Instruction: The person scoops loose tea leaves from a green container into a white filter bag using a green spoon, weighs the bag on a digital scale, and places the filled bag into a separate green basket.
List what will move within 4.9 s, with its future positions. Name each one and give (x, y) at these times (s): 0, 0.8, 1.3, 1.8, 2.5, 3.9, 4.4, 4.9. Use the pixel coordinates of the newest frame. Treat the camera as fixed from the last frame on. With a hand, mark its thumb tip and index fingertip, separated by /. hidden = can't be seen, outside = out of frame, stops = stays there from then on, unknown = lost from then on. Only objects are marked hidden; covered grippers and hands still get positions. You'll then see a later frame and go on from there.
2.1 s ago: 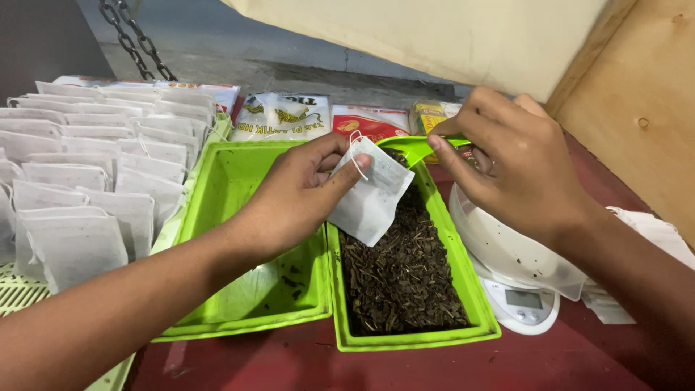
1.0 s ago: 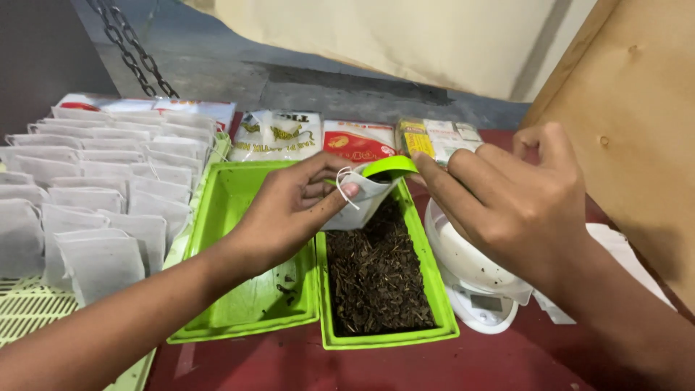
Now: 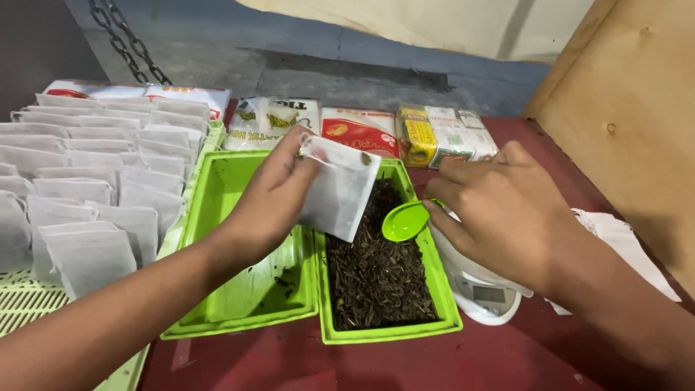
white drawstring filter bag: (338, 189) (337, 194) (330, 188) (333, 180) (351, 208) (360, 230) (359, 229) (364, 221)
green plastic spoon: (408, 219) (401, 206) (393, 235) (392, 225) (429, 172) (411, 177) (405, 178) (401, 172)
left hand: (318, 154)/(307, 135) (336, 175)/(347, 156) (332, 164)/(336, 153) (341, 172)/(343, 161) (366, 204)/(371, 208) (377, 218)/(384, 226) (378, 220)/(381, 229) (383, 211)/(389, 220)
right hand: (426, 207)/(437, 202) (443, 189)/(434, 197) (408, 224)/(409, 216) (405, 207)/(413, 196) (459, 158)/(476, 153) (436, 162)/(458, 151) (431, 162)/(454, 150) (419, 155)/(452, 152)

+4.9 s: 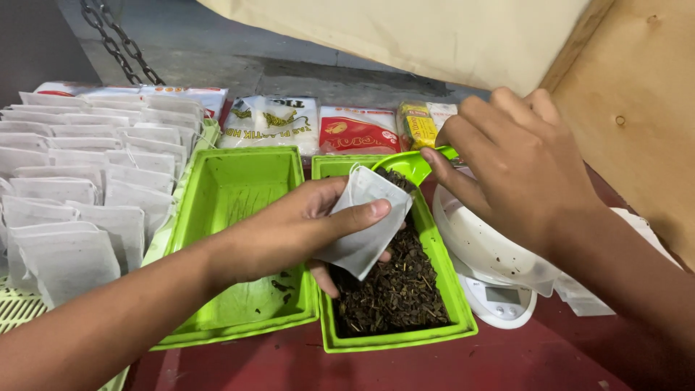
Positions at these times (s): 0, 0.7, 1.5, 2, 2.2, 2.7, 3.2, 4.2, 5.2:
white drawstring filter bag: (366, 222) (363, 207) (350, 182) (348, 166) (354, 164) (335, 175) (350, 196) (336, 169) (346, 171)
green plastic spoon: (405, 168) (389, 184) (426, 149) (404, 167) (393, 174) (388, 195) (398, 186) (388, 214) (415, 192)
left hand: (387, 209)/(393, 221) (390, 252)/(390, 215) (366, 178)/(376, 162) (347, 152)/(357, 153) (359, 163)/(363, 150) (326, 148)/(311, 148) (361, 199)/(333, 162) (370, 194)/(353, 140) (367, 196)/(362, 160)
right hand: (425, 150)/(460, 146) (406, 172)/(417, 183) (480, 116)/(515, 145) (431, 159)/(437, 152) (419, 183)/(415, 166) (409, 197)/(403, 183) (412, 190)/(419, 179) (412, 204)/(411, 197) (444, 169)/(438, 176)

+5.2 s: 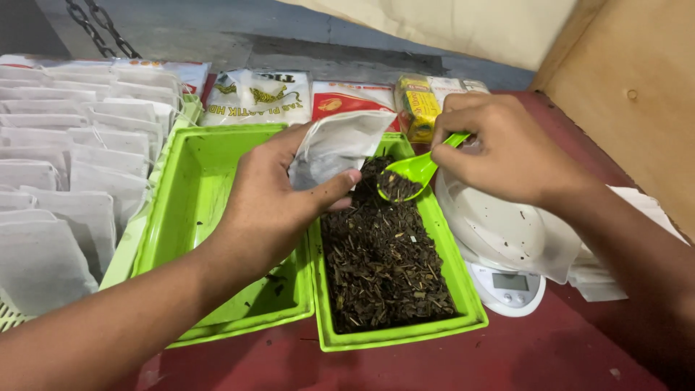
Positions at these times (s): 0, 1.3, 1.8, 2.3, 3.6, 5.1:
white drawstring filter bag: (337, 150) (358, 160) (359, 163) (373, 173) (377, 183) (366, 160)
green plastic spoon: (413, 173) (455, 112) (451, 118) (442, 107) (423, 99) (393, 85)
left hand: (360, 178)/(355, 137) (381, 198)/(370, 155) (373, 177)/(375, 156) (358, 155)/(369, 175) (375, 169)/(387, 162) (360, 146)/(371, 128)
right hand: (445, 147)/(438, 155) (482, 76)/(486, 99) (484, 79)/(487, 109) (481, 68)/(488, 102) (464, 63)/(446, 78) (485, 51)/(403, 65)

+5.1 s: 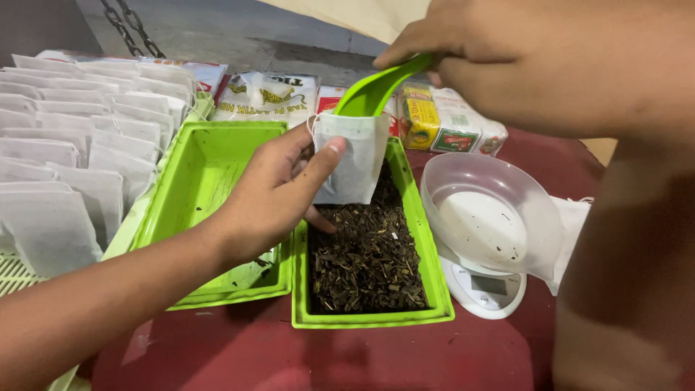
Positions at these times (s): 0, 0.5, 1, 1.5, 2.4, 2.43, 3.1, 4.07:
white drawstring filter bag: (349, 159) (345, 159) (327, 154) (320, 142) (320, 156) (321, 156) (346, 190) (344, 184)
green plastic spoon: (372, 91) (368, 73) (413, 99) (380, 150) (388, 189) (389, 186) (407, 132) (388, 104)
left hand: (340, 145)/(357, 130) (329, 135)/(350, 143) (327, 117)/(320, 154) (314, 118)/(306, 117) (313, 125)/(311, 131) (315, 127)/(311, 134) (334, 155)/(352, 144) (355, 187)/(342, 141)
right hand: (454, 63)/(384, 73) (447, 46)/(392, 42) (476, 76)/(461, 89) (427, 132)/(427, 146) (448, 148)/(413, 168) (453, 139)/(413, 164) (466, 90)/(415, 98) (451, 65)/(421, 79)

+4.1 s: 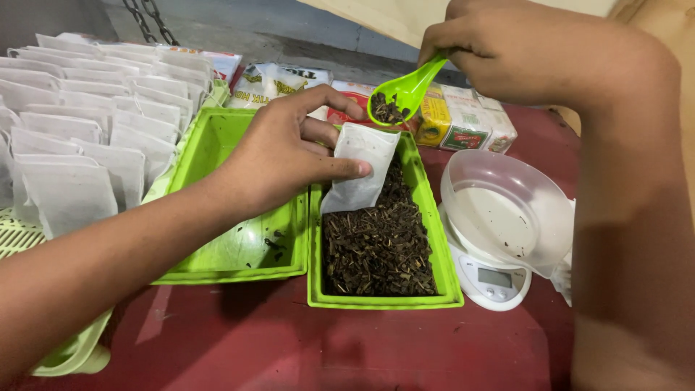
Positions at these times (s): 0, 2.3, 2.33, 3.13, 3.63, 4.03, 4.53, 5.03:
white drawstring filter bag: (358, 169) (353, 157) (353, 157) (341, 147) (398, 199) (510, 175) (513, 204) (506, 206)
green plastic spoon: (406, 92) (415, 112) (413, 123) (385, 192) (381, 176) stops
left hand: (368, 173)/(358, 127) (354, 130)/(363, 98) (355, 128)/(365, 97) (344, 121)/(359, 113) (421, 177)/(419, 153) (550, 155)/(563, 128) (512, 172)/(512, 167) (480, 202)/(492, 211)
right hand: (467, 58)/(437, 71) (446, 67)/(440, 70) (440, 85)/(434, 87) (428, 210)/(422, 193) (503, 260)/(517, 234) (520, 250)/(516, 195) (548, 219)/(534, 216) (554, 218)/(521, 218)

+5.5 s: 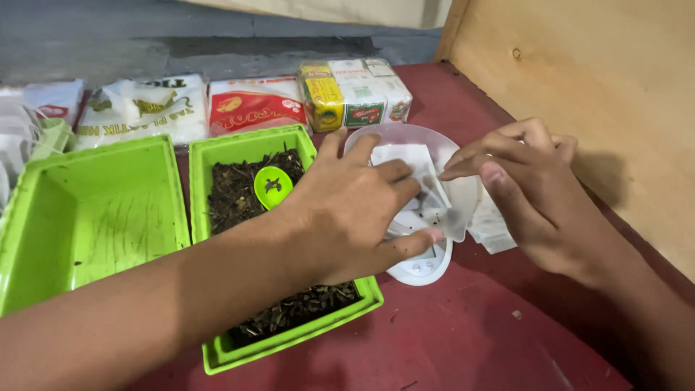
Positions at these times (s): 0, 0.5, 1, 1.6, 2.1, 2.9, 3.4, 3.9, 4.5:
left hand: (441, 236)/(420, 188) (441, 231)/(416, 187) (415, 209)/(406, 197) (413, 219)/(407, 197) (428, 223)/(419, 200) (434, 217)/(417, 195) (419, 211)/(401, 198) (423, 217)/(405, 197) (430, 197)/(407, 154)
right hand: (485, 166)/(440, 182) (468, 180)/(426, 185) (460, 187)/(422, 181) (452, 192)/(416, 173) (453, 191)/(432, 185) (453, 195)/(421, 198) (451, 198)/(423, 202) (455, 178)/(450, 177) (444, 190)/(415, 170)

